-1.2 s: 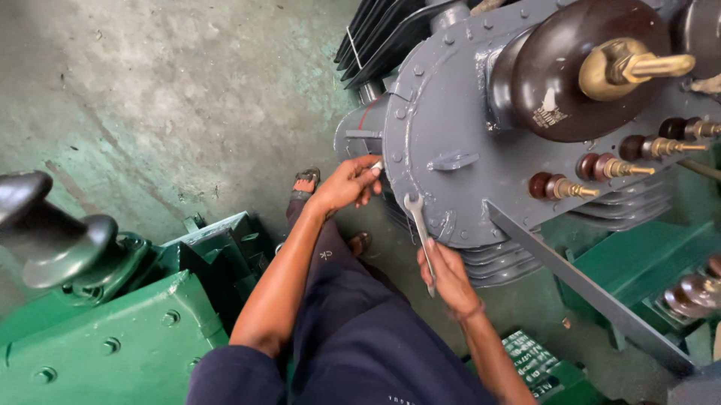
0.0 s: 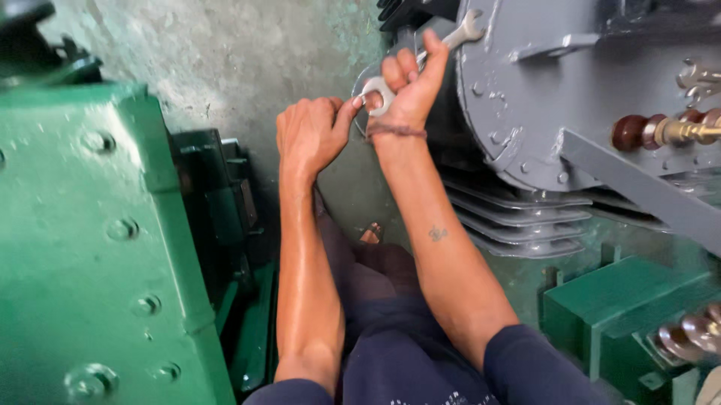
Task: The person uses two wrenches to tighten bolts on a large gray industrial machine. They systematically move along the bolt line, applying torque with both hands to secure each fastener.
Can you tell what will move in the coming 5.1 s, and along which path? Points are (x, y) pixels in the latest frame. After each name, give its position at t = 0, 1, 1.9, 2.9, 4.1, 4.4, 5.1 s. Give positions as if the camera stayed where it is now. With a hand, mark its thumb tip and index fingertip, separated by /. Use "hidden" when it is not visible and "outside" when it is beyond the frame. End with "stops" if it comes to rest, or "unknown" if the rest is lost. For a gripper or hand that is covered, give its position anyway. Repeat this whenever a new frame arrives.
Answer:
double open-ended steel wrench: (424, 61) (465, 240) (450, 146) (474, 185) (484, 196) (467, 194) (465, 155)
long ring-ended steel wrench: hidden (370, 150) (377, 140) (416, 142) (370, 155) (372, 160) (387, 158)
left hand: (358, 103)/(339, 123) (427, 119)/(440, 92) (359, 149)/(339, 167) (445, 82)/(442, 49) (451, 131)/(456, 138) (451, 131)/(453, 141) (388, 158)/(368, 171)
right hand: (434, 34)/(415, 81) (448, 246)/(453, 268) (463, 131)/(443, 163) (482, 168)/(473, 198) (492, 185)/(480, 219) (477, 179)/(460, 207) (483, 139)/(464, 171)

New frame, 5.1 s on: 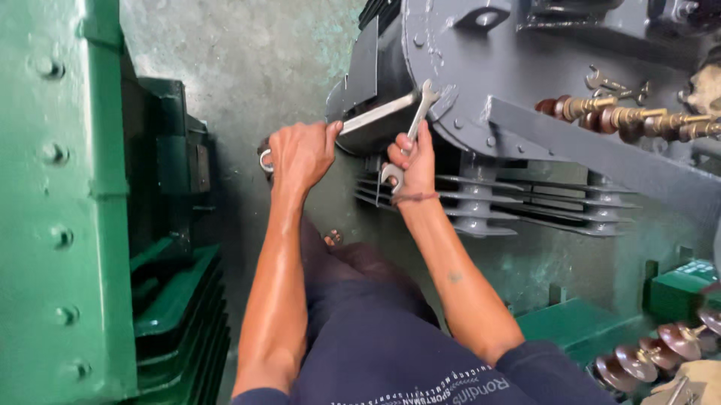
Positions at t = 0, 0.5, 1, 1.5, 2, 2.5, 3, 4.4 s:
double open-ended steel wrench: (411, 135) (420, 138) (427, 156) (421, 156) (421, 163) (424, 170) (428, 169) (471, 253)
long ring-ended steel wrench: (341, 128) (363, 142) (390, 185) (414, 171) (363, 145) (375, 157) (391, 172) (399, 170)
left hand: (341, 125)/(324, 140) (349, 154)/(337, 162) (384, 213)/(386, 219) (435, 153)/(422, 118) (402, 125)/(421, 116) (407, 135)/(422, 115) (417, 142)/(426, 120) (427, 127)/(437, 119)
right hand: (427, 121)/(409, 150) (416, 136)/(417, 155) (431, 156)/(430, 177) (432, 153)/(424, 154) (432, 155)/(423, 181) (442, 161)/(423, 191) (443, 156)/(426, 185) (476, 255)/(462, 267)

